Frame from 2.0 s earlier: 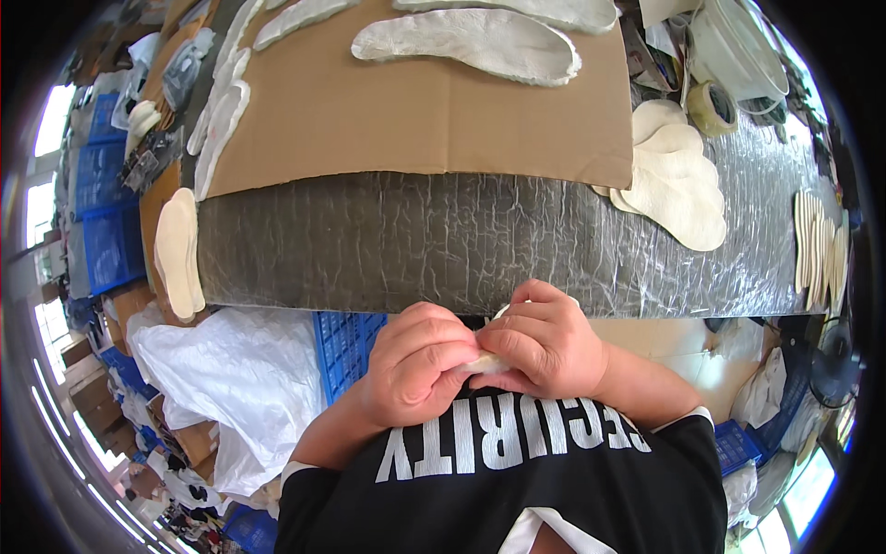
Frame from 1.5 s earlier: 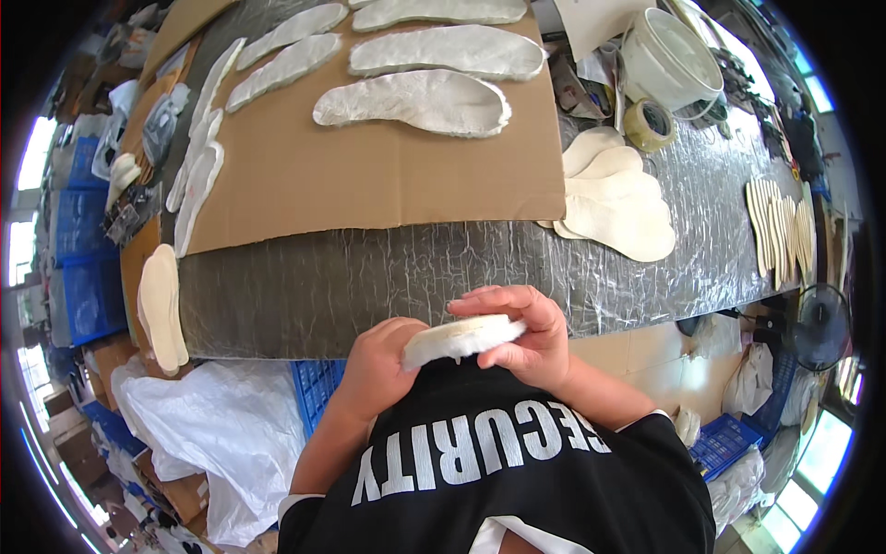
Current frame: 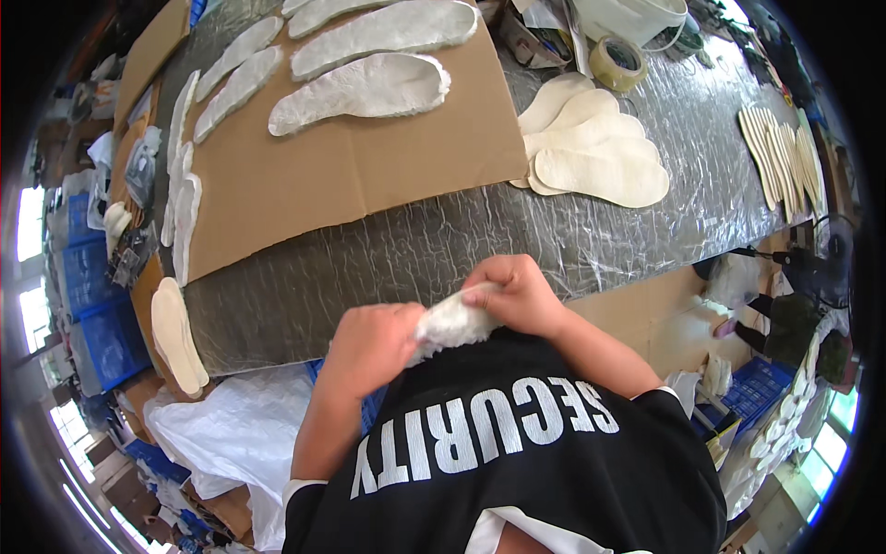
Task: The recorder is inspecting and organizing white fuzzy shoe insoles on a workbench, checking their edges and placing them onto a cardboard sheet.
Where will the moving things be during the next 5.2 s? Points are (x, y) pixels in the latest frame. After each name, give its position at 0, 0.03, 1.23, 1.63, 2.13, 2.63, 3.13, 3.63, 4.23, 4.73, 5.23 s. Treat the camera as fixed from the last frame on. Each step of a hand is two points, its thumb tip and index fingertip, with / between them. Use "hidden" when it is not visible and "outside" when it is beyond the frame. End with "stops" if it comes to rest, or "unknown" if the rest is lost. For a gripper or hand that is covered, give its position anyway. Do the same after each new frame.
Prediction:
cream insole with white fuzzy lining: (454, 321) (454, 315) (364, 281) (204, 328) (179, 336) stops
white fuzzy insole: (360, 91) (360, 91) (360, 91) (360, 91) (360, 91) (378, 96) (357, 160) (334, 205) (417, 289) (436, 295) (438, 294)
left hand: (411, 338)/(413, 320) (413, 329)/(410, 309) (374, 311)/(375, 301) (214, 340)/(204, 329) (244, 207)/(243, 204) (291, 124)/(295, 123) (283, 218)/(282, 217) (290, 283)/(291, 280) (337, 302)/(340, 301) (336, 304)/(337, 300) (476, 299)/(481, 286)
right hand: (465, 304)/(464, 293) (466, 293)/(466, 287) (432, 302)/(428, 289) (362, 344)/(348, 332) (386, 250)/(387, 245) (471, 99)/(480, 98) (475, 156)/(471, 158) (412, 147)/(422, 127) (538, 264)/(537, 275) (509, 309)/(511, 299) (579, 297)/(578, 298)

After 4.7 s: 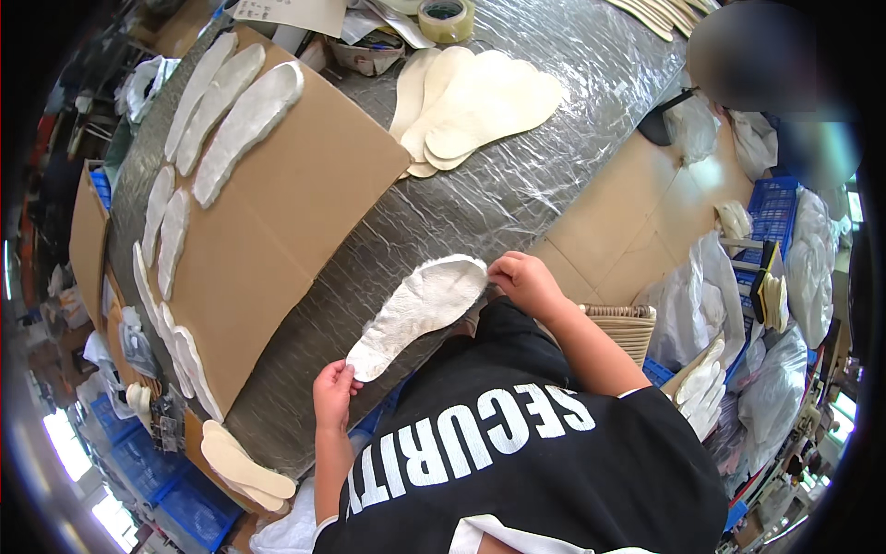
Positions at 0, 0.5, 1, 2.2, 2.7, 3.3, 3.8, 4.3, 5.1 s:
white fuzzy insole: (418, 309) (408, 307) (437, 286) (437, 286) (437, 286) (437, 286) (463, 294) (478, 291) (480, 291)
flat cream insole: (494, 118) (494, 118) (494, 111) (398, 209) (432, 336) (422, 309) (412, 308) (430, 304) (432, 302)
left hand: (349, 367)/(349, 363) (453, 292)/(449, 278) (458, 161)/(448, 128) (413, 311)/(398, 275) (419, 403)/(381, 341) (393, 362)/(381, 326) (384, 356)/(374, 325) (393, 351)/(382, 305) unknown
right hand: (492, 282)/(488, 273) (547, 232)/(548, 234) (566, 202)/(560, 199) (500, 81)/(487, 93) (450, 322)/(435, 290) (484, 290)/(478, 270) (474, 274)/(476, 273) (474, 278)/(479, 273) unknown

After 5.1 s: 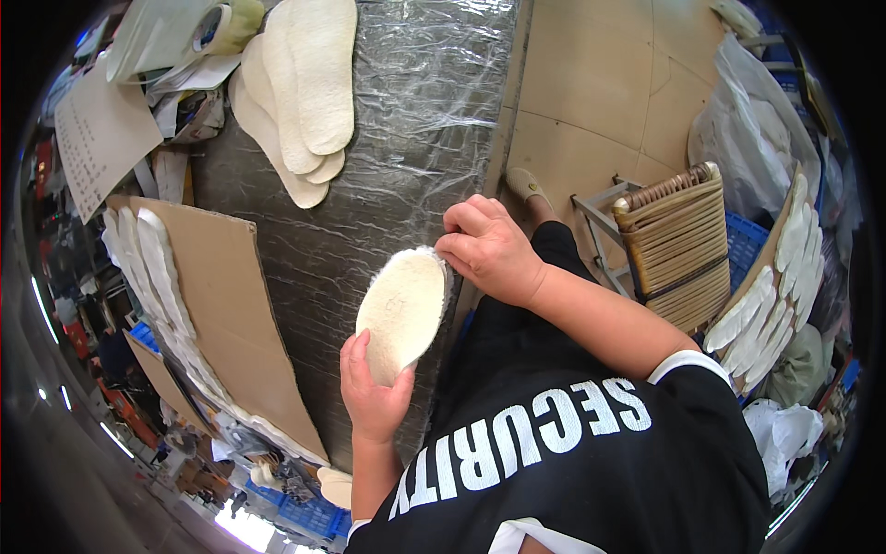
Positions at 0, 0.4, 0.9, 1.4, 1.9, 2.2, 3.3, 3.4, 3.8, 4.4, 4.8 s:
white fuzzy insole: (444, 286) (447, 283) (448, 283) (451, 282) (417, 329) (437, 284) (446, 278) stops
flat cream insole: (398, 325) (397, 324) (397, 322) (399, 320) (382, 327) (392, 343) (408, 329) stops

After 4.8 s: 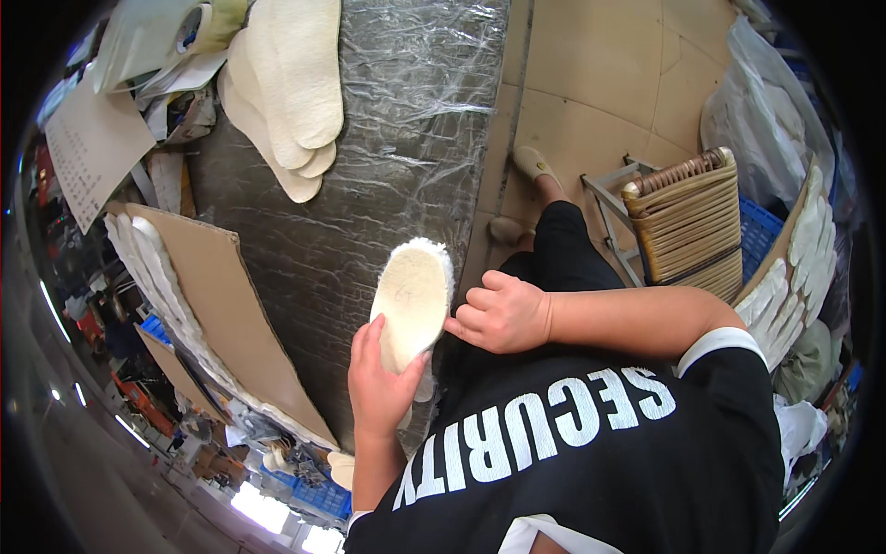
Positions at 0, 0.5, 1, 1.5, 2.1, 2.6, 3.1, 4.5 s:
white fuzzy insole: (447, 273) (447, 273) (447, 273) (447, 273) (447, 273) (447, 273) (447, 273) (396, 281)
flat cream insole: (408, 314) (412, 312) (415, 311) (430, 296) (445, 296) (437, 292) (434, 297) (393, 299)
left hand: (421, 358)/(378, 318) (426, 357)/(380, 319) (442, 356)/(385, 317) (459, 331)/(403, 287) (465, 332)/(417, 298) (416, 313)/(408, 309) (417, 311)/(408, 306) (406, 332)/(414, 326)
right hand: (465, 327)/(454, 320) (476, 351)/(460, 344) (486, 330)/(471, 321) (477, 316)/(390, 283) (491, 305)/(445, 271) (498, 297)/(425, 256) (488, 308)/(417, 281) (435, 311)/(365, 321)

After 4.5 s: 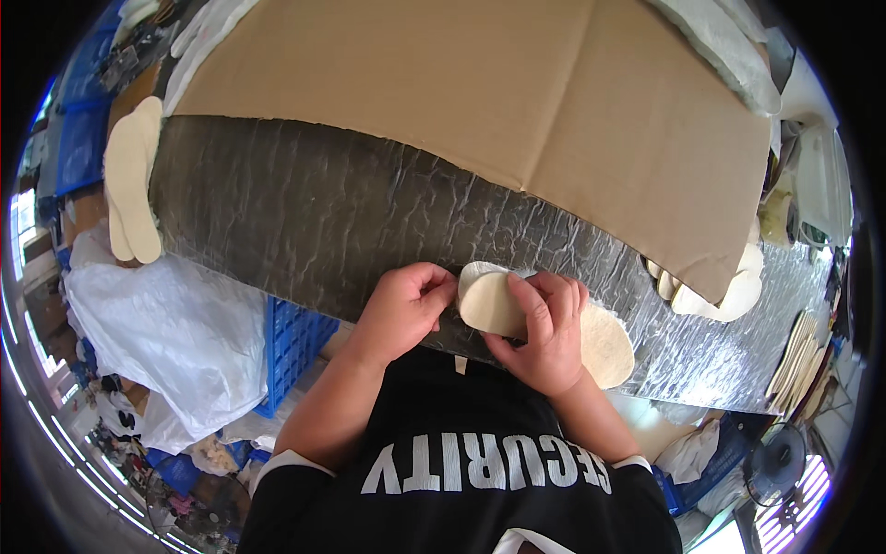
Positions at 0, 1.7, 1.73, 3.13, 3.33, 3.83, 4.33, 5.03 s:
white fuzzy insole: (515, 276) (488, 292) (488, 292) (491, 300) (502, 308) (501, 319) (531, 276) (553, 310)
flat cream insole: (533, 316) (531, 308) (532, 308) (496, 320) (503, 325) (497, 335) (532, 290) (551, 333)
left hand: (454, 284)/(459, 290) (484, 284)/(483, 296) (484, 284)/(482, 296) (461, 324)/(460, 296) (457, 329)/(456, 310) (476, 341)/(481, 311) (464, 332)/(447, 322) (526, 352)/(509, 350)
right hand: (494, 333)/(511, 277) (501, 338)/(524, 267) (502, 338)/(523, 268) (505, 334)/(520, 308) (511, 335)/(524, 300) (510, 350)/(521, 323) (540, 386)/(572, 360) (552, 359)/(530, 301)

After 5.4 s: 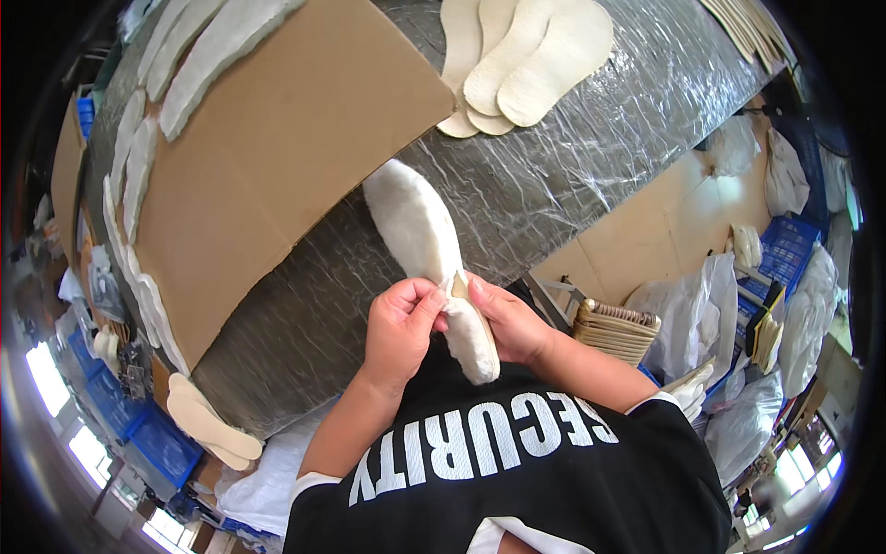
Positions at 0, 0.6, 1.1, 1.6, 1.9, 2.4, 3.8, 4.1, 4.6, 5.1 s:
white fuzzy insole: (436, 263) (460, 336) (470, 348) (470, 355) (479, 351) (491, 355) (492, 347) (492, 339) (467, 324) (474, 326)
flat cream insole: (460, 283) (470, 323) (463, 326) (479, 343) (485, 332) (495, 333) (482, 330) (489, 327) (464, 308) (462, 304)
left hand: (441, 292)/(446, 303) (455, 347)/(464, 337) (465, 364)/(474, 355) (467, 358)/(480, 357) (471, 348)/(486, 341) (482, 348)/(489, 338) (478, 354)/(481, 339) (479, 345)/(483, 338) (452, 335)/(444, 316) (453, 343)/(458, 339)
right hand: (471, 280)/(426, 276) (468, 314)/(434, 328) (468, 322)/(456, 333) (468, 331)/(456, 340) (494, 332)/(476, 340) (521, 353)/(512, 337) (529, 346)/(525, 337) (526, 342)/(525, 331) (510, 336)/(509, 329) (508, 328)/(518, 320)

